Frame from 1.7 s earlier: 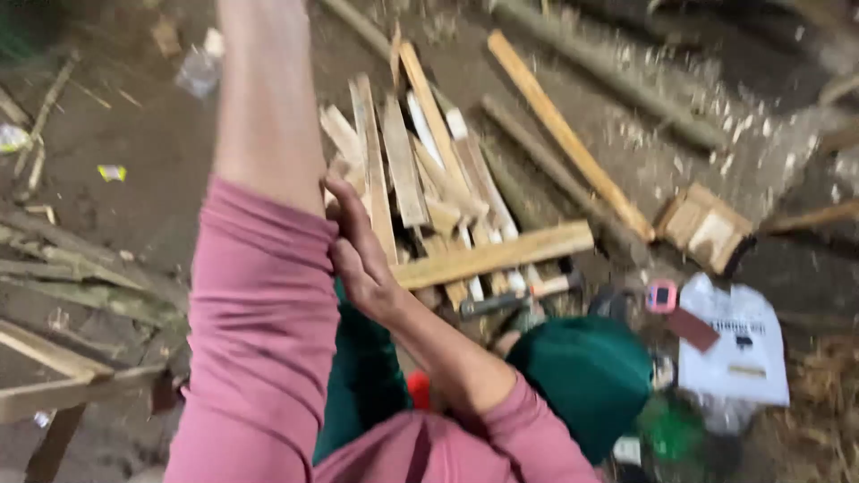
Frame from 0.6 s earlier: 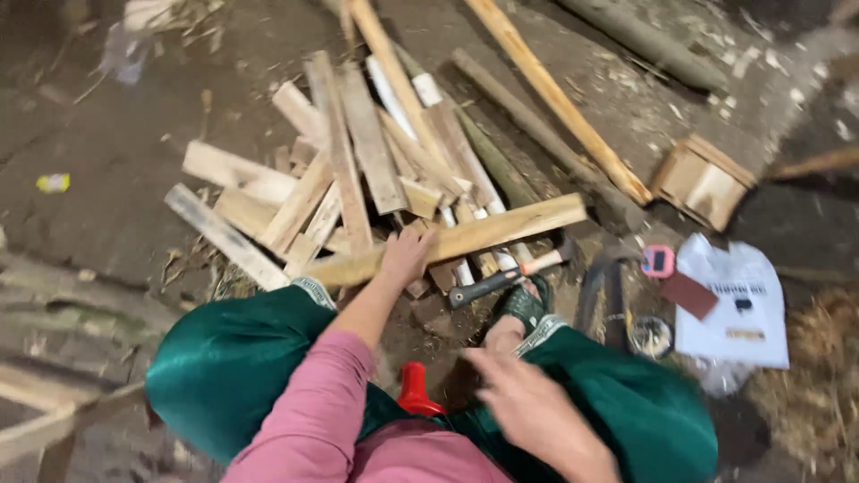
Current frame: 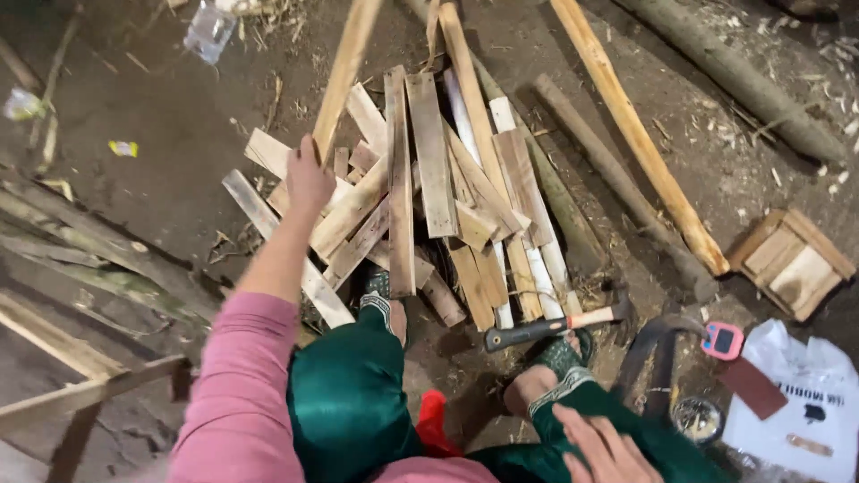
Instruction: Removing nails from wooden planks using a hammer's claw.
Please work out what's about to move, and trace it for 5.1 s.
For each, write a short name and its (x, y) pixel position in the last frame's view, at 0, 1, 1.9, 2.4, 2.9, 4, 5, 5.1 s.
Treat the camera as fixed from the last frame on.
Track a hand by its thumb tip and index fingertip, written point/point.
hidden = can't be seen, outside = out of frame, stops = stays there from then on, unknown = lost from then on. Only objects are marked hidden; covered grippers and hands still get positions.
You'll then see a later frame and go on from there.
long yellowish wooden plank: (346, 64) (329, 163) stops
weathered plank with nails: (399, 181) (429, 148) (493, 254) (453, 260) (452, 254) (446, 258) (466, 259) (467, 261)
claw hammer with black grip: (564, 323) (558, 325) (661, 328) (628, 325) (623, 321) (643, 276) (676, 257) (664, 248)
left hand: (341, 171)/(318, 140) (433, 180)/(432, 168) (452, 276)/(464, 250) (412, 278)/(441, 248) (418, 271)/(438, 242) (429, 279)/(428, 250) (447, 285)/(440, 256) (446, 286)/(440, 257)
right hand: (570, 449)/(551, 405) (573, 328)/(571, 328) (663, 320)/(675, 316) (610, 319)/(624, 296) (607, 326)/(618, 303) (626, 268)/(637, 243) (666, 252)/(686, 220) (656, 247)/(678, 216)

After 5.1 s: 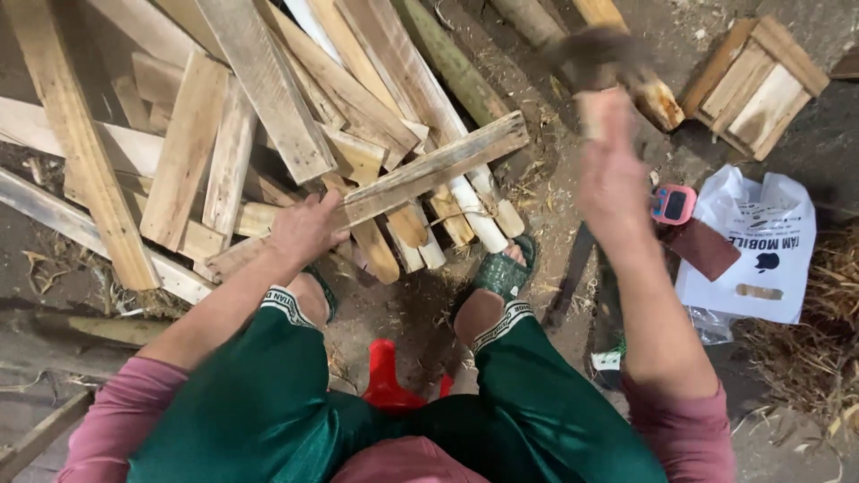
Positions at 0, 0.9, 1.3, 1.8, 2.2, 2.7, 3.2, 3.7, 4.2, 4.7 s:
weathered plank with nails: (368, 200) (366, 203) (364, 206) (361, 211) (350, 216) (344, 215) (345, 223) (347, 221) (357, 207) (353, 219)
claw hammer with black grip: (611, 168) (605, 184) (592, 203) (591, 208) (573, 224) (574, 217) (552, 201) (587, 206) (592, 206) (569, 213)
left hand: (352, 239)/(332, 205) (355, 246)/(331, 216) (353, 246)/(328, 221) (349, 245)/(331, 217) (343, 248)/(325, 219) (340, 250)/(320, 225) (340, 254)/(318, 228) (338, 253)/(318, 227) (349, 247)/(328, 219) (341, 251)/(326, 225)
right hand: (599, 148)/(628, 89) (583, 155)/(607, 101) (568, 182)/(585, 129) (529, 175)/(545, 130) (546, 213)/(549, 159) (553, 200)/(546, 154) (533, 183)/(537, 142) (581, 175)/(605, 125) (581, 179)/(602, 135) (544, 174)/(556, 125)

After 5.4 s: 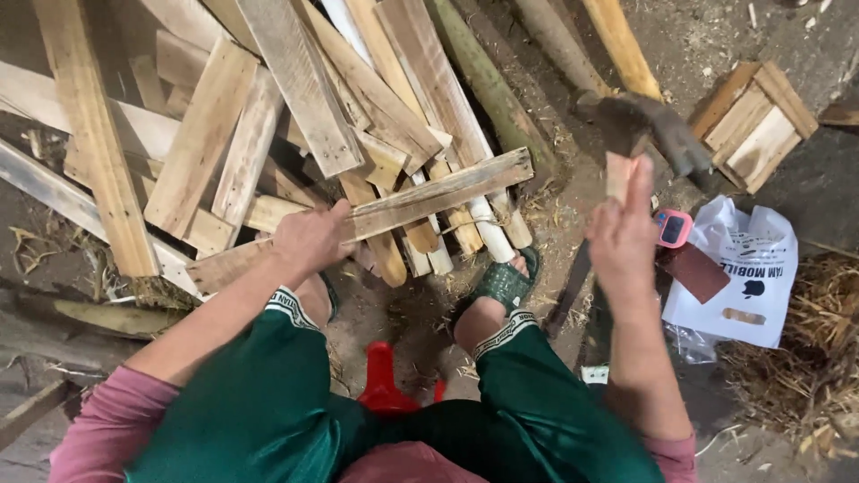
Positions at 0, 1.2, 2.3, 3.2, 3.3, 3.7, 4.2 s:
weathered plank with nails: (362, 220) (355, 219) (380, 223) (405, 186) (402, 182) (400, 182) (395, 188)
claw hammer with black grip: (617, 221) (569, 246) (587, 263) (626, 349) (614, 341) (568, 303) (618, 261)
left hand: (350, 256)/(337, 228) (349, 252)/(340, 222) (359, 225)/(362, 247) (378, 205)/(421, 161) (408, 204)/(450, 166) (487, 203)/(500, 169) (498, 182)/(483, 155)
right hand: (605, 190)/(629, 152) (565, 228)/(583, 184) (590, 224)/(586, 209) (637, 318)/(624, 317) (617, 321)/(627, 298) (560, 270)/(557, 255) (612, 230)/(620, 199)

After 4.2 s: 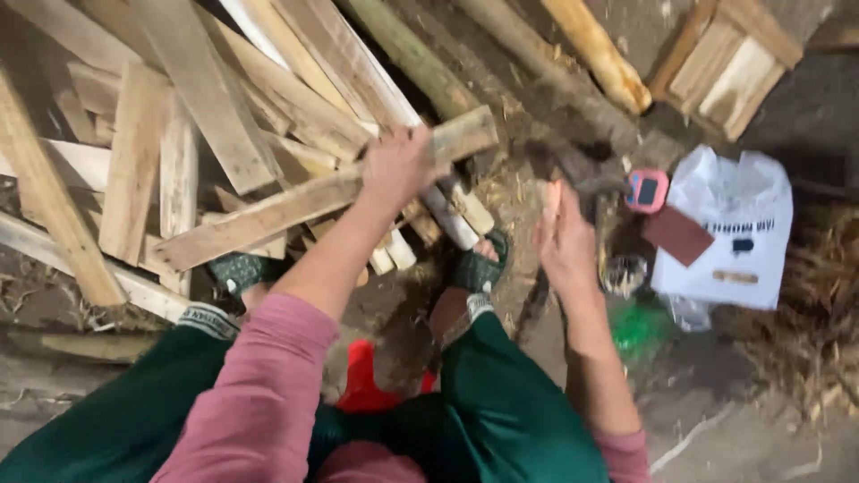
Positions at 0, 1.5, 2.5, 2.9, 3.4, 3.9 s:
weathered plank with nails: (330, 192) (332, 209) (326, 212) stops
claw hammer with black grip: (561, 241) (547, 171) (531, 198) (530, 204) (546, 178) (538, 171)
left hand: (441, 170)/(417, 144) (442, 179)/(411, 159) (447, 181)/(423, 126) stops
right hand: (550, 210)/(558, 174) (529, 142)/(540, 87) (507, 181)/(503, 150) (499, 194)/(499, 168) (510, 158)/(516, 120) (510, 169)/(508, 117)

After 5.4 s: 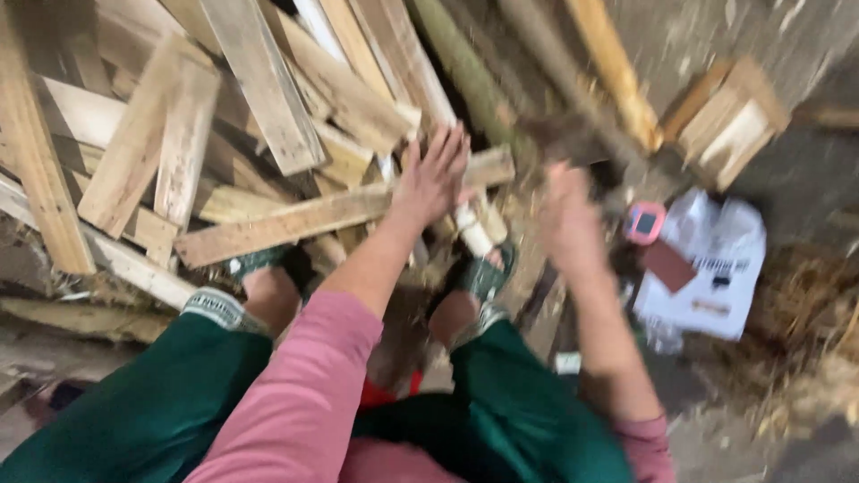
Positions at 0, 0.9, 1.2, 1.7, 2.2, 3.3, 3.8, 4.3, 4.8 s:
weathered plank with nails: (348, 208) (344, 210) (349, 217) (348, 209) (350, 210) (369, 197) (365, 198) (356, 196) (358, 196)
claw hammer with black grip: (570, 221) (545, 251) (545, 256) (554, 242) (558, 243) (575, 279) (557, 257) (579, 245) (570, 231)
left hand: (476, 198)/(469, 144) (463, 191)/(459, 137) (449, 163)/(453, 135) (468, 199)/(451, 136) (476, 199)/(452, 137) (494, 212)/(504, 158) (487, 213)/(484, 174) (491, 210)/(479, 175) (492, 208)/(478, 173)
right hand: (539, 209)/(545, 189) (514, 241)/(507, 202) (509, 230)/(507, 197) (519, 225)/(525, 191) (532, 222)/(541, 188) (584, 240)/(597, 216) (546, 233)/(576, 194) (587, 243)/(564, 215) (563, 248)/(564, 217)

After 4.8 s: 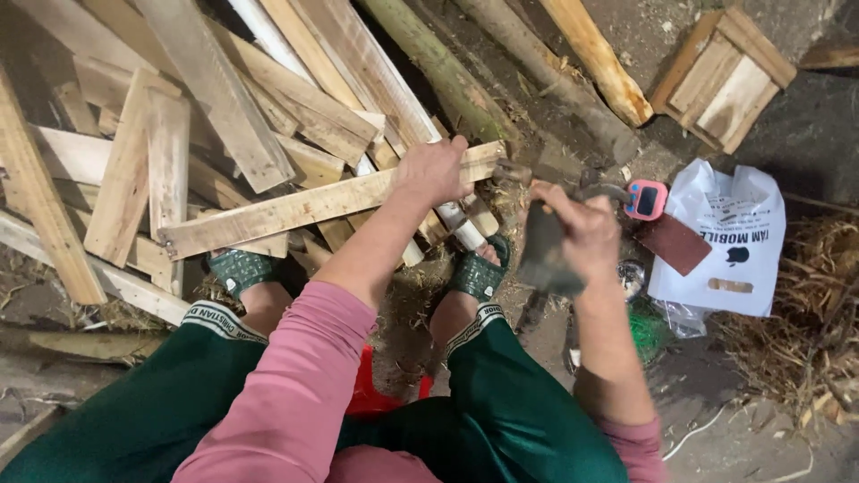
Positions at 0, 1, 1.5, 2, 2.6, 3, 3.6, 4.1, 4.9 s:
claw hammer with black grip: (548, 208) (581, 214) (559, 245) (537, 263) (534, 119) (559, 245) (597, 219) (561, 272) (562, 274)
left hand: (471, 195)/(453, 161) (476, 189)/(458, 153) (463, 188)/(461, 156) (462, 190)/(457, 157) (456, 170)/(455, 161) (462, 187)/(456, 159) (456, 175)/(457, 163) (457, 180)/(457, 173) (459, 172)/(460, 174)
right hand: (544, 226)/(538, 194) (563, 199)/(569, 215) (541, 224)/(541, 236) (523, 248)/(527, 265) (500, 123)/(512, 109) (539, 218)/(548, 233) (578, 203)/(589, 210) (568, 244)/(576, 260) (566, 261)/(568, 289)

